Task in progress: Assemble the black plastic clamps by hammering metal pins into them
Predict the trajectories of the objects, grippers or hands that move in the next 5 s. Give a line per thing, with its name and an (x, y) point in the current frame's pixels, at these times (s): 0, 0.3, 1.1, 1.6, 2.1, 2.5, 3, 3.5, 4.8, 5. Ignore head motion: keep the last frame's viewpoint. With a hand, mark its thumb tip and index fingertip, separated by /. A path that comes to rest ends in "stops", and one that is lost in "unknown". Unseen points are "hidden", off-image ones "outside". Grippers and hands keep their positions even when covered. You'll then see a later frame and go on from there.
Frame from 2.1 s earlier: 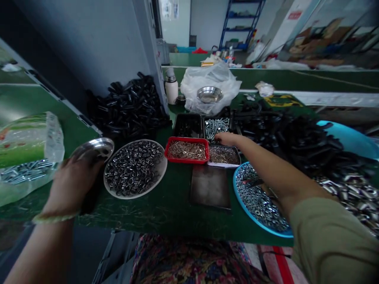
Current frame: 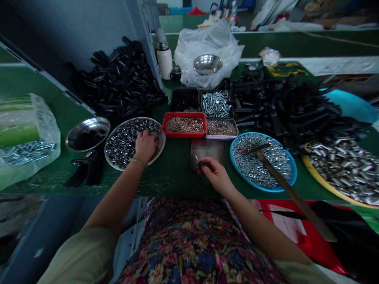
black plastic clamp lever: hidden hidden hidden hidden hidden hidden hidden hidden (162, 106) (193, 146)
silver bolt with black cap: (199, 163) (198, 167) (261, 176) (233, 168) (228, 161) (221, 163) (221, 166) (226, 162) (222, 157) (215, 158)
left hand: (157, 140)/(157, 139) (180, 147)/(177, 146) (250, 161)/(254, 158) (232, 165)/(233, 162) (215, 148)/(223, 142) (214, 153)/(216, 151) (214, 160)/(214, 158) (215, 170)/(224, 165) (170, 109)/(165, 95) (204, 146)/(200, 139)
right hand: (201, 166)/(198, 162) (204, 177)/(196, 173) (266, 180)/(262, 172) (239, 174)/(233, 168) (234, 167)/(230, 161) (227, 166)/(223, 161) (227, 170)/(222, 165) (232, 167)/(227, 161) (226, 162)/(224, 158) (220, 168)/(212, 160)

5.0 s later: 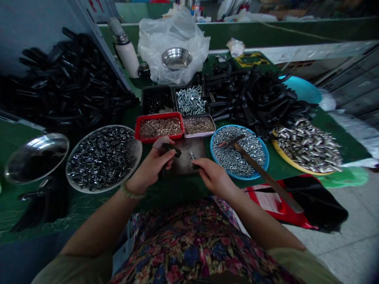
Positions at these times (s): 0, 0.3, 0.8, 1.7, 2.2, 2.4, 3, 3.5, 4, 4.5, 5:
hammer with wooden handle: (259, 169) (259, 169) (259, 169) (259, 169) (259, 169) (259, 169) (259, 169) (221, 162) (242, 160) (262, 165) (262, 165)
black plastic clamp lever: (167, 154) (182, 164) (189, 175) (184, 161) (184, 161) (186, 158) (185, 159) (186, 157) stops
silver bolt with black cap: (193, 161) (195, 167) (202, 181) hidden hidden hidden hidden hidden hidden hidden hidden
shiny metal sleeve: hidden hidden hidden hidden hidden hidden hidden hidden hidden (286, 136) (314, 134)
left hand: (179, 152)/(174, 144) (193, 159)/(187, 153) (201, 185)/(194, 166) (189, 165)/(194, 151) (187, 164)/(186, 147) (188, 165)/(185, 147) (188, 165)/(186, 147) (188, 165)/(185, 146) (190, 164)/(195, 155) (196, 143)/(185, 131) (198, 152)/(183, 136)
right hand: (199, 171)/(190, 164) (201, 174)/(195, 167) (206, 183)/(201, 168) (168, 125)/(166, 127) (179, 131)/(177, 131) (191, 148)/(191, 149) (203, 151)/(200, 142) (214, 159)/(210, 150) (233, 155)/(234, 145) (290, 137)/(289, 134) (309, 134)/(309, 129)

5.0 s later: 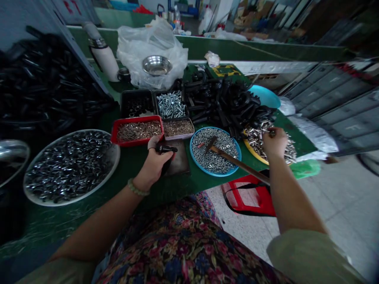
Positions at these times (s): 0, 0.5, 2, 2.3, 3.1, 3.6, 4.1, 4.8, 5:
black plastic clamp lever: (165, 156) (167, 157) (166, 164) (166, 173) (168, 175) (168, 175) (164, 172) (160, 168) (160, 168)
black hooked clamp handle: hidden hidden (226, 107) (186, 173) (194, 189) (183, 188) (172, 171) (163, 154) (163, 154)
shiny metal sleeve: (272, 133) (220, 139) (162, 147) (166, 156) (175, 163) (174, 161) (174, 159) stops
left hand: (173, 152)/(160, 138) (177, 155)/(164, 139) (162, 152)/(161, 154) (168, 159)/(168, 158) (174, 170)/(169, 170) (176, 167)/(173, 169) (167, 169)/(173, 164) (145, 122)/(149, 118) (158, 142)/(160, 134)
right hand: (268, 133)/(268, 128) (221, 139)/(223, 136) (217, 114)/(220, 109) (184, 150)/(183, 159) (173, 161)/(180, 172) (177, 159)/(179, 171) (152, 126)/(152, 128) (179, 152)/(179, 154) (177, 151)/(179, 152)

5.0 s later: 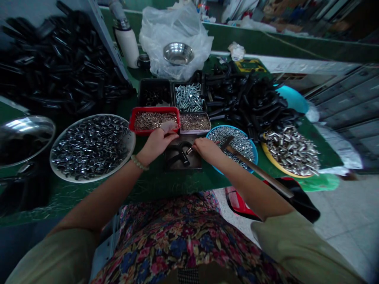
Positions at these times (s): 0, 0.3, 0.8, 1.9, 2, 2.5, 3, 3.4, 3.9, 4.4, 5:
black plastic clamp lever: (175, 159) (178, 157) (180, 159) (172, 152) (173, 152) (174, 158) stops
black hooked clamp handle: (179, 147) (182, 147) (184, 147) (187, 157) (187, 156) (188, 158) stops
shiny metal sleeve: (189, 151) (188, 151) (187, 151) (184, 145) (184, 145) hidden hidden hidden (183, 145) stops
left hand: (176, 134)/(179, 126) (177, 149)/(182, 137) (183, 150)/(185, 151) (176, 155)/(174, 157) (178, 153)/(174, 155) (195, 118)/(194, 119) (193, 114)/(194, 117) (195, 114)/(195, 116) (179, 147)/(180, 148) (182, 150)/(180, 150) (180, 153)/(181, 151)
right hand: (193, 146)/(194, 146) (187, 148)/(191, 147) (232, 154)/(233, 151) (208, 130)/(208, 127) (201, 124)/(201, 122) (201, 120)/(201, 119) (201, 121)/(197, 121) (192, 139)/(191, 140) (188, 140)/(187, 141) (189, 145)/(187, 145) (216, 142)/(212, 143)

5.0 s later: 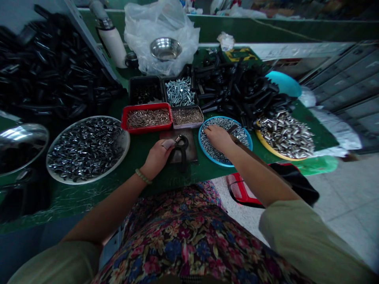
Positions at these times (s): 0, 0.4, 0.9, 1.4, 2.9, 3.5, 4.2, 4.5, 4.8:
hammer with wooden handle: (246, 150) (246, 150) (246, 150) (246, 150) (199, 141) (194, 155) (216, 150) (216, 152) (218, 153)
left hand: (174, 147)/(175, 145) (173, 148)/(175, 146) (173, 149)/(175, 145) (173, 148)/(174, 146) (176, 154)/(177, 149) (167, 120)/(169, 118) (185, 111)/(185, 112) (186, 110)/(185, 111) (182, 137)/(183, 138)
right hand: (210, 134)/(206, 135) (196, 132)/(195, 127) (180, 135)/(180, 136) (200, 122)/(197, 122) (192, 138)/(188, 127) (191, 151)/(187, 140) (209, 144)/(208, 133) (210, 145)/(209, 135) (211, 146)/(210, 138)

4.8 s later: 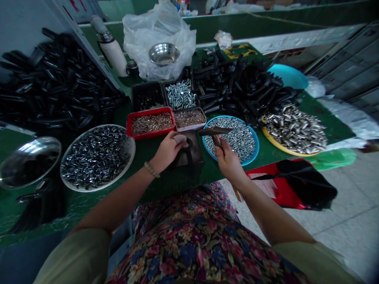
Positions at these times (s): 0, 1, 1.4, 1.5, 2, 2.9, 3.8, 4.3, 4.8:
hammer with wooden handle: (223, 155) (211, 157) (208, 158) (219, 156) (249, 156) stops
black plastic clamp lever: (179, 155) (176, 156) (179, 154) (174, 158) (175, 156) (187, 156) (24, 205) (22, 208) (21, 210)
black hooked clamp handle: (190, 156) (190, 158) (191, 156) (188, 156) (188, 156) (201, 152) (37, 192) (41, 196) (44, 200)
shiny metal sleeve: (181, 142) (182, 144) (183, 143) (180, 143) (180, 142) (191, 131) hidden hidden hidden
left hand: (186, 140)/(186, 141) (177, 163)/(177, 151) (173, 170)/(175, 161) (153, 163)/(155, 155) (55, 150)/(50, 158) (171, 148)/(171, 141) (12, 207)/(12, 202) unknown
right hand: (216, 148)/(214, 139) (201, 154)/(197, 142) (199, 159)/(194, 150) (208, 155)/(206, 145) (194, 159)/(205, 162) (200, 150)/(200, 157) (179, 97)/(190, 98) (188, 102)/(191, 100) (189, 96)/(189, 95)

